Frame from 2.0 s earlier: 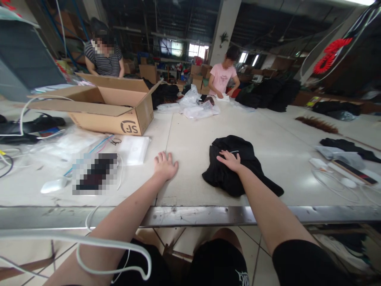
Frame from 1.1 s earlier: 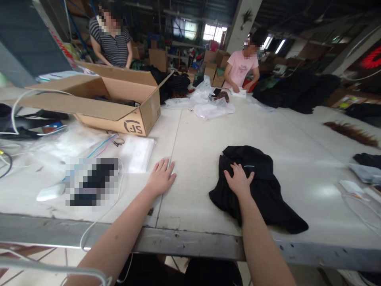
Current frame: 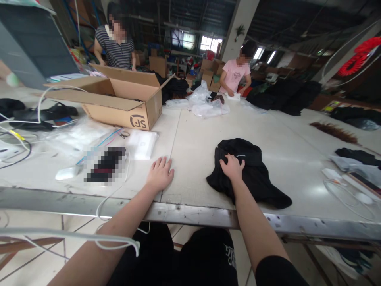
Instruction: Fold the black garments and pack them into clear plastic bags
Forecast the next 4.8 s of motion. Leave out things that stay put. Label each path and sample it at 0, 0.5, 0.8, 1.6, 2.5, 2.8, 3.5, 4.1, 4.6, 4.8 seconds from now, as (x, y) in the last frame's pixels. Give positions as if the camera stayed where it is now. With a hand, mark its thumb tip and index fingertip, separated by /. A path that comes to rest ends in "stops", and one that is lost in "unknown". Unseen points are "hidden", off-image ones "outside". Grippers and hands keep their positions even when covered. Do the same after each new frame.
black garment: (245, 171) (245, 171) (245, 171) (243, 172) (243, 171) (236, 165) (181, 156) (180, 157) (191, 157) (191, 156)
left hand: (172, 171)/(170, 161) (172, 170)/(171, 161) (172, 170)/(171, 161) (165, 146)/(169, 147) (174, 154)/(177, 157) (179, 152)/(181, 152) (169, 150)/(163, 141) (196, 184)/(195, 166) (180, 171)/(181, 157) (172, 168)/(179, 160)
right hand: (222, 160)/(224, 157) (225, 158)/(227, 155) (228, 159)/(230, 159) (228, 157)/(229, 158) (230, 157)/(230, 159) (228, 143)/(226, 144) (199, 157)/(201, 153) (196, 153)/(199, 154) (207, 152)/(209, 148) (206, 154)/(205, 152)

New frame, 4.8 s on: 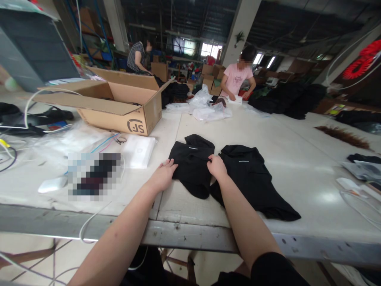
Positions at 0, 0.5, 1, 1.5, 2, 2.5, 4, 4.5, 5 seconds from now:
black garment: (192, 164) (185, 167) (185, 170) (189, 173) (187, 174) (180, 173) (187, 172) (188, 175) (187, 169)
left hand: (171, 178)/(179, 168) (215, 207)/(212, 189) (202, 193)/(208, 191) (187, 176)/(178, 185) (179, 175)/(180, 172) (171, 169)/(165, 173) (182, 165)/(181, 160) (185, 164)/(188, 162) (184, 162)/(184, 156)
right hand: (209, 162)/(208, 159) (206, 158)/(207, 156) (211, 157)/(210, 156) (206, 152)/(202, 146) (195, 160)/(196, 153) (190, 165)/(192, 155) (194, 166)/(193, 162) (198, 159)/(197, 152) (192, 164)/(191, 163)

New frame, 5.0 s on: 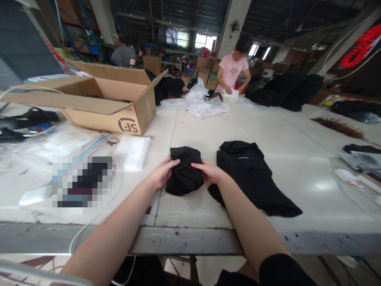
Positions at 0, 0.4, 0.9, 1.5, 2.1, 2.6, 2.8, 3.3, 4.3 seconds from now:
black garment: (185, 170) (184, 170) (185, 170) (194, 171) (190, 170) (189, 169) (182, 167) (186, 170) (195, 172)
clear plastic bag: (132, 153) (132, 153) (132, 153) (132, 153) (132, 153) (132, 153) (132, 153) (134, 148) (179, 159)
left hand: (182, 163)/(181, 156) (182, 168)/(181, 160) (180, 164)/(182, 161) (188, 179)/(196, 166) (181, 170)/(192, 160) (194, 181)/(196, 163) (192, 180)/(196, 162) (146, 154)/(143, 155) (182, 167)/(183, 166)
right hand: (190, 165)/(189, 162) (193, 166)/(191, 163) (196, 167)/(194, 161) (202, 172)/(195, 168) (196, 170)/(188, 163) (189, 164)/(189, 150) (179, 172)/(179, 156) (186, 177)/(186, 159) (190, 172)/(190, 164)

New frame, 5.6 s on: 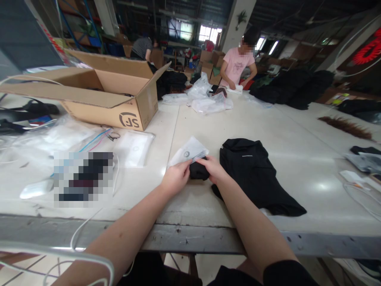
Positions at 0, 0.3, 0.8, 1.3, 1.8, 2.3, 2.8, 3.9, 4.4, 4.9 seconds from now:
black garment: (198, 170) (196, 172) (195, 165) (195, 166) (194, 159) (194, 158) (188, 158) (186, 159) stops
left hand: (188, 167)/(193, 161) (186, 166)/(190, 159) (186, 169)/(191, 161) (184, 170)/(186, 156) (193, 174)/(200, 160) (193, 172)/(199, 161) (178, 166)/(185, 155) (186, 172)/(183, 151) (175, 158)/(177, 156) (187, 164)/(189, 162)
right hand: (194, 159)/(194, 158) (193, 158)/(190, 159) (191, 162)/(193, 156) (193, 157)/(195, 152) (197, 157)/(197, 157) (194, 160)/(197, 153) (188, 166)/(186, 165) (195, 162)/(192, 158) (196, 165)/(192, 160) (197, 164)/(193, 163)

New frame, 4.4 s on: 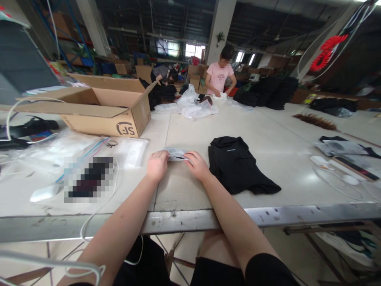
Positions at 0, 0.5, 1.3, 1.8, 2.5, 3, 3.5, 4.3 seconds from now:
black garment: (176, 156) (176, 157) (183, 152) (191, 163) (191, 162) (190, 161) (181, 154) (156, 137)
clear plastic bag: (176, 154) (175, 154) (183, 152) (192, 163) (192, 162) (190, 160) (181, 153) (156, 138)
left hand: (168, 156)/(171, 156) (179, 160)/(181, 159) (167, 154)/(169, 154) (186, 167)/(187, 161) (191, 169)/(188, 154) (197, 177)/(191, 158) (187, 170)/(181, 153) (168, 155)/(163, 149)
right hand: (186, 161)/(183, 157) (187, 159)/(184, 159) (202, 152)/(201, 154) (215, 157)/(216, 145) (203, 158)/(201, 156) (194, 156)/(193, 151) (195, 157)/(196, 150) (217, 162)/(221, 161)

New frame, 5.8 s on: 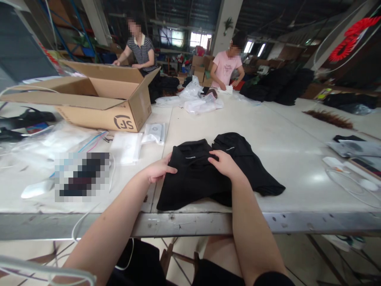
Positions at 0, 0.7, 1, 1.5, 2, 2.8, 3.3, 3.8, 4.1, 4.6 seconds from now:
black garment: (192, 175) (178, 162) (179, 157) (177, 164) (177, 159) (189, 167) (189, 166) (194, 167) (199, 163) (204, 161)
left hand: (177, 166)/(176, 152) (190, 177)/(192, 175) (169, 153)/(175, 154) (174, 184)/(171, 178) (162, 179)/(168, 173) (165, 154)/(161, 151) (156, 155)/(154, 148) (188, 176)/(181, 160) (186, 172)/(178, 157) (190, 168)/(183, 156)
right hand: (210, 159)/(208, 154) (211, 160)/(207, 155) (209, 161)/(206, 159) (214, 155)/(211, 154) (216, 161)/(213, 159) (222, 153)/(224, 150) unknown

